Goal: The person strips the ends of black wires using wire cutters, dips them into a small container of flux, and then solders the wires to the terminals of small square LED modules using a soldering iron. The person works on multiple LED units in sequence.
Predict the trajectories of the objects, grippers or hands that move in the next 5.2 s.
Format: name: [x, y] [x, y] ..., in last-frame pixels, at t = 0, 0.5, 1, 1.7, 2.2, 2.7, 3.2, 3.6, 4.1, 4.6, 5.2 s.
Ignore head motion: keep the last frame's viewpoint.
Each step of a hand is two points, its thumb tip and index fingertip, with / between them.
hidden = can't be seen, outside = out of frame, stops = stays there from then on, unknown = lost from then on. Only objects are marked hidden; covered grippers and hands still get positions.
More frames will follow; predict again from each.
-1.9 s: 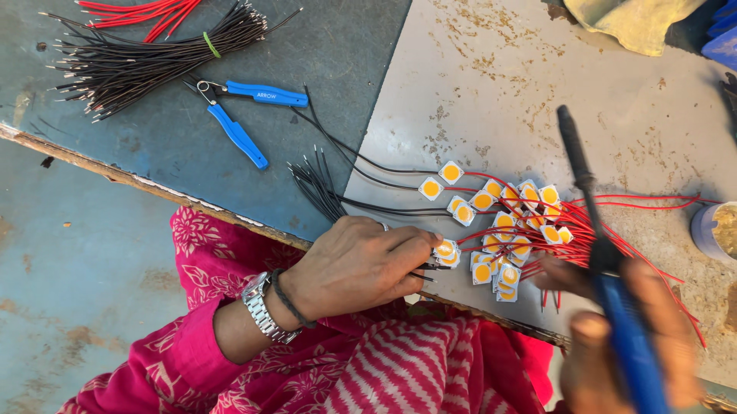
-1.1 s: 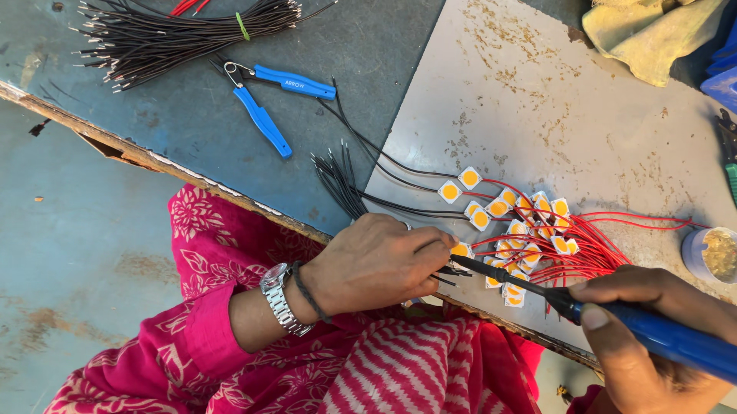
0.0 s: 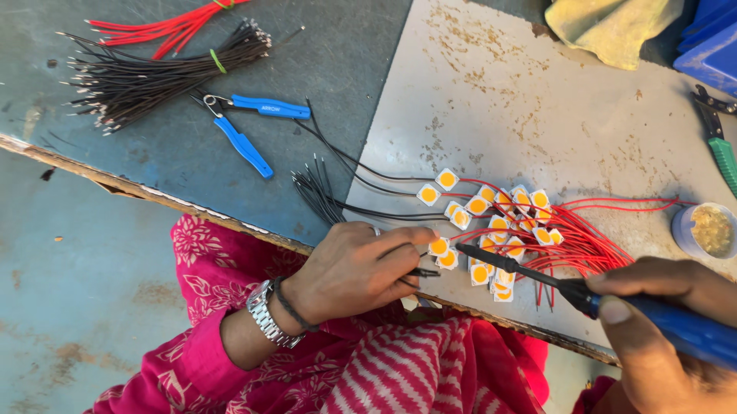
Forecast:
blue soldering iron: [605, 306] [564, 302] [546, 299] [541, 307] [529, 304] [538, 309] [525, 307] [523, 310] [514, 310] [522, 310] [510, 311]
small loose bunch of black wires: [334, 219] [326, 220] [325, 225] [320, 231] [316, 232] [315, 233] [314, 234] [312, 235] [310, 235] [306, 236] [303, 236]
square LED module with red lead: [438, 246] [420, 249] [420, 248] [412, 250] [410, 250] [409, 251] [408, 251] [406, 251] [403, 250] stops
left hand: [413, 285]/[404, 264] [394, 279]/[390, 263] [390, 277]/[392, 264] [385, 284]/[387, 267] [390, 295]/[388, 266] [389, 296]/[386, 269] [385, 294]/[382, 271] [381, 299]/[379, 272] [376, 291]/[377, 268] [375, 294]/[378, 266] [372, 298]/[375, 268]
right hand: [612, 306]/[611, 296] [557, 295]/[557, 277] [527, 291]/[531, 273] [528, 298]/[526, 279] [510, 301]/[506, 277] [527, 299]/[526, 282] [510, 303]/[508, 284] [506, 302]/[504, 284] [498, 305]/[494, 285] [510, 302]/[507, 286] [496, 306]/[494, 285]

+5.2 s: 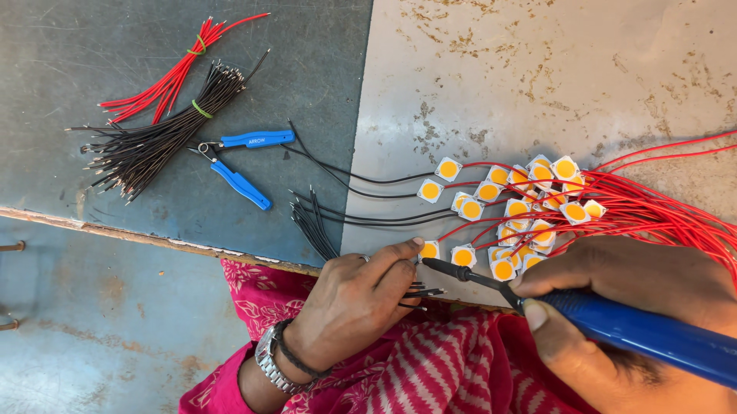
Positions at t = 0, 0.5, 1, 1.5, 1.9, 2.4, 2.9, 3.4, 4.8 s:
blue soldering iron: [558, 307] [556, 309] [588, 299] [507, 226] [531, 208] [543, 216] [535, 200] [538, 201] [523, 217]
small loose bunch of black wires: [329, 253] [328, 253] [331, 253] [336, 247] [359, 240] [355, 237] [370, 261] [368, 254] [370, 251]
square LED module with red lead: [428, 251] [427, 252] [430, 251] [437, 247] [456, 222] [452, 225] [440, 250] stops
square LED module with red lead: [463, 256] [463, 256] [463, 256] [463, 256] [478, 256] [473, 277] [476, 265] [475, 262] [462, 263]
left hand: [411, 302]/[407, 273] [404, 289]/[404, 270] [410, 291]/[407, 269] [427, 295]/[419, 265] [433, 245]/[423, 218] [428, 221]/[421, 208] [455, 267]/[450, 238] [452, 285]/[451, 267] [443, 282]/[443, 265]
right hand: [541, 302]/[535, 278] [529, 303]/[528, 279] [589, 291]/[590, 265] [478, 272]/[487, 241] [488, 256]/[512, 233] [489, 276]/[527, 245] [489, 266]/[522, 220] [497, 266]/[526, 224] [490, 268]/[511, 228]

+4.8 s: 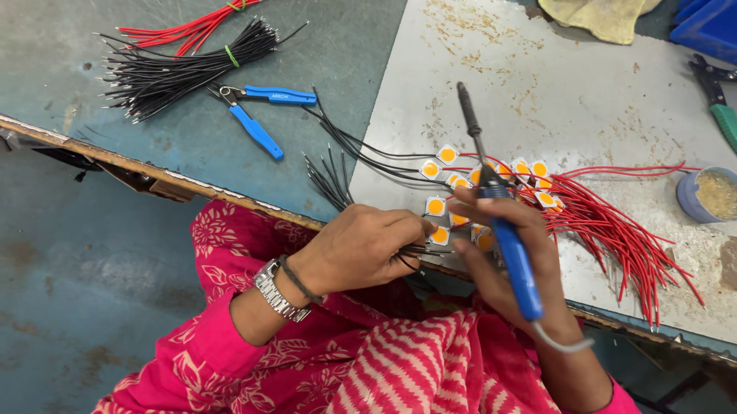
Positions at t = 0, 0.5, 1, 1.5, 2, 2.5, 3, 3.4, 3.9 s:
blue soldering iron: [495, 201] [661, 276] [582, 273] [568, 270] [576, 271] [593, 259] [506, 198] [488, 206] [499, 205]
small loose bunch of black wires: [357, 216] [354, 217] [357, 218] [355, 217] [352, 218] [351, 216] [349, 202] [342, 196] [348, 212]
square LED module with red lead: [439, 235] [439, 236] [443, 236] [442, 236] [438, 237] [437, 239] [430, 200] [431, 184] [422, 200]
square LED module with red lead: [458, 217] [458, 217] [458, 217] [458, 217] [458, 217] [458, 217] [458, 217] [438, 233] [441, 230]
left hand: [418, 254]/[421, 237] [414, 255]/[421, 238] [415, 254]/[420, 242] [415, 256]/[416, 246] [410, 258]/[410, 248] [410, 260]/[416, 244] [401, 202]/[397, 184] [405, 202]/[410, 186] [417, 247]/[426, 230]
right hand: [460, 247]/[486, 206] [656, 312]/[673, 274] [582, 268]/[580, 260] [553, 263]/[552, 246] [571, 261]/[570, 253] [601, 253]/[595, 243] [482, 228]/[489, 203] [450, 244]/[469, 213] [451, 244]/[485, 210]

